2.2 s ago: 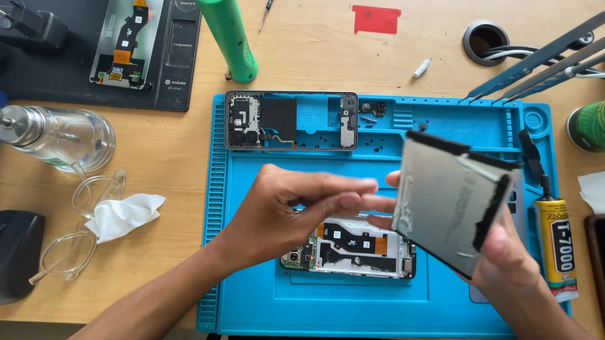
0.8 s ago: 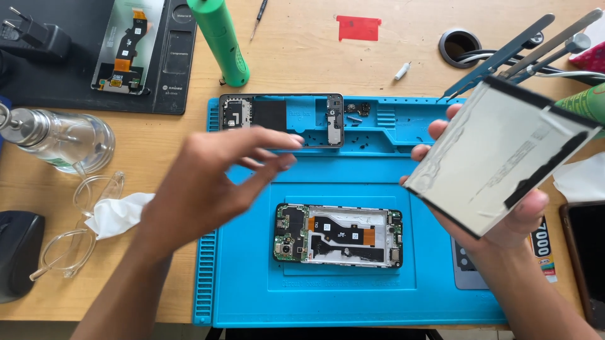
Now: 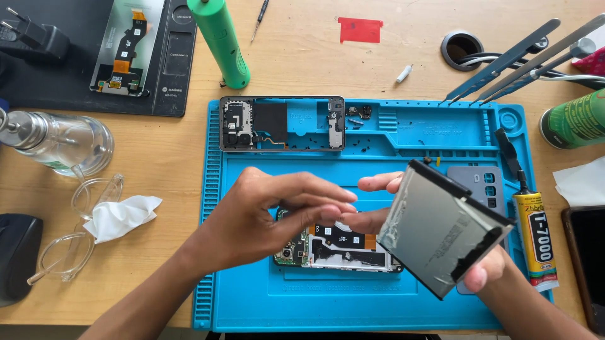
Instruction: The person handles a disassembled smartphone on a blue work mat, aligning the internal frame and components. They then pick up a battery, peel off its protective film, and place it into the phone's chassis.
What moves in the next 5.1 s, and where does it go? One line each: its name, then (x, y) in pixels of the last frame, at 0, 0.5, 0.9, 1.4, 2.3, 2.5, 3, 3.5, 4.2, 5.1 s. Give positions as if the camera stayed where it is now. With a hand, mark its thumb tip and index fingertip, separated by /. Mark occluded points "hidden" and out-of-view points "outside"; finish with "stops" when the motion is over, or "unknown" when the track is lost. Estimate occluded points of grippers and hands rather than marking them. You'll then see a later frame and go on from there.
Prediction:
silver phone battery: (442, 229) (420, 169) (416, 177) (420, 147) (371, 212) (371, 211) (343, 239) (345, 245) (347, 243) (350, 243)
left hand: (336, 218)/(352, 197) (296, 160)/(295, 144) (306, 174)/(311, 163) (310, 175)/(317, 167) (304, 209)/(318, 190) (295, 210)/(315, 200) (326, 290)/(345, 180) (335, 283)/(354, 190) (338, 280)/(354, 189) (332, 277)/(351, 190)
right hand: (478, 275)/(390, 184) (428, 210)/(439, 131) (416, 209)/(408, 147) (416, 178)/(421, 117) (372, 255)/(373, 177) (371, 255)/(374, 178) (346, 275)/(357, 202) (351, 279)/(361, 218) (354, 274)/(367, 220) (392, 243)/(384, 211)

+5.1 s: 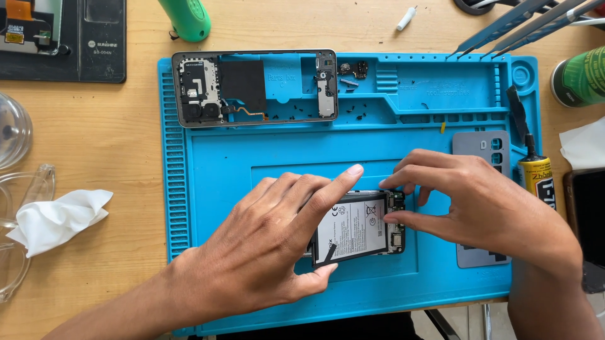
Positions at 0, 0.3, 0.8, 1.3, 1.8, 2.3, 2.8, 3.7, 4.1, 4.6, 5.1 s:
left hand: (333, 270)/(356, 171) (334, 269)/(356, 171) (332, 267)/(354, 169) (333, 264)/(356, 169) (332, 267)/(355, 168) (331, 273)/(347, 164) (331, 279)/(343, 162) (316, 257)/(341, 168) (317, 254)/(336, 171) (320, 256)/(343, 169) (321, 246)/(334, 164)
right hand: (396, 224)/(385, 188) (392, 221)/(387, 195) (391, 220)/(387, 195) (389, 236)/(386, 197) (391, 241)/(386, 195) (386, 256)/(364, 225) (384, 253)/(364, 223) (390, 250)/(364, 226) (379, 259)/(358, 226) (361, 258)/(337, 230) (429, 158)/(415, 160)

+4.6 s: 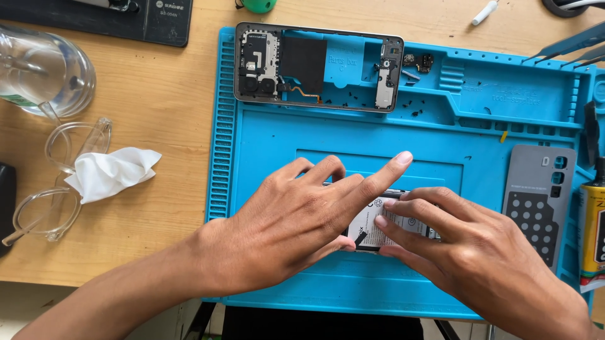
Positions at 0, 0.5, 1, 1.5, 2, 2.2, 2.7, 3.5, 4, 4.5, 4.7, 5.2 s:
silver phone battery: (388, 225) (387, 223) (387, 223) (393, 225) (430, 177) (424, 189) hidden hidden hidden hidden (403, 256) (395, 261)
smartphone chassis with circuit boards: (374, 222) (374, 222) (374, 222) (375, 220) (415, 142) (422, 156) (470, 240) (450, 239) (433, 224) (423, 220) (400, 228) (391, 228)
left hand: (355, 247)/(403, 161) (364, 237)/(393, 155) (302, 175)/(369, 160) (349, 161)/(349, 146) (413, 226)/(405, 170) (388, 201)/(390, 179) (400, 244)/(420, 227) (408, 252)/(421, 229) (409, 245)/(408, 232) (412, 248)/(402, 223) (422, 258)/(411, 236) (420, 236)/(424, 205)
right hand: (397, 256)/(376, 224) (494, 163)/(472, 164) (405, 265)/(388, 188) (399, 258)/(387, 185) (398, 221)/(465, 133) (424, 214)/(470, 143) (444, 245)/(459, 214) (424, 248)/(439, 223) (451, 235)/(461, 216) (450, 235)/(461, 227) (445, 240)/(449, 232) (434, 230)/(435, 222)

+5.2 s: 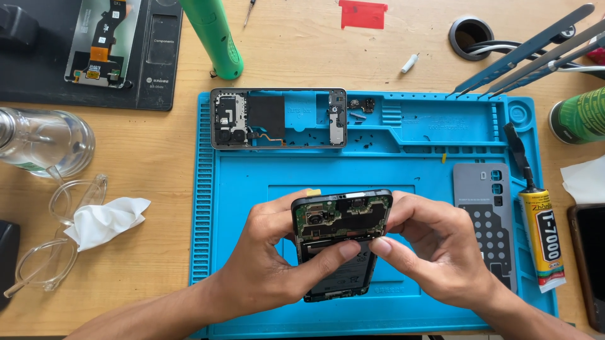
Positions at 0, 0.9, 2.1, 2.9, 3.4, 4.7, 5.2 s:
smartphone chassis with circuit boards: (340, 244) (357, 276) (360, 292) (358, 296) (352, 307) (365, 301) (374, 279)
left hand: (357, 247)/(358, 221) (360, 283)/(362, 262) (356, 302)/(365, 273) (350, 314)/(366, 279) (351, 337)/(360, 292) (364, 298)/(371, 285) (387, 279)/(388, 267)
right hand: (377, 242)/(378, 236) (383, 276)/(381, 253) (386, 296)/(383, 268) (394, 315)/(382, 274) (386, 339)/(377, 282) (389, 318)/(383, 275) (406, 286)/(402, 263)

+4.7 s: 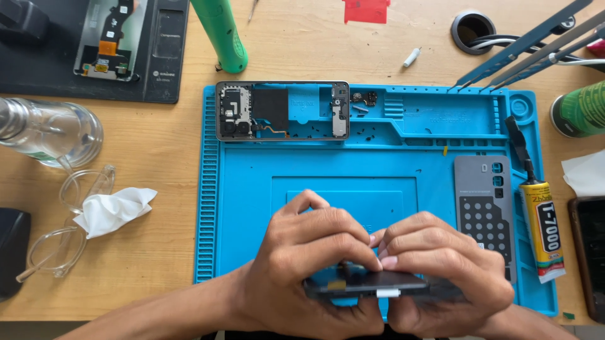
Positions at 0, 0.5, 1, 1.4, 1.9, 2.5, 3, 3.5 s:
smartphone chassis with circuit boards: (369, 283) (377, 263) (376, 264) (383, 253) (382, 257) (382, 259) (382, 257) (381, 253)
left hand: (367, 280)/(374, 267) (389, 263)/(391, 250) (389, 260)/(391, 247) (389, 265)/(392, 241) (383, 268)/(390, 242) (385, 269)/(389, 244) (384, 267)/(389, 244) (384, 261)/(391, 240)
right hand: (391, 299)/(386, 259) (408, 268)/(405, 247) (411, 266)/(408, 249) (404, 254)/(406, 240) (401, 260)/(402, 243) (399, 262)/(403, 244) (398, 263)/(401, 245) (402, 251)/(401, 238)

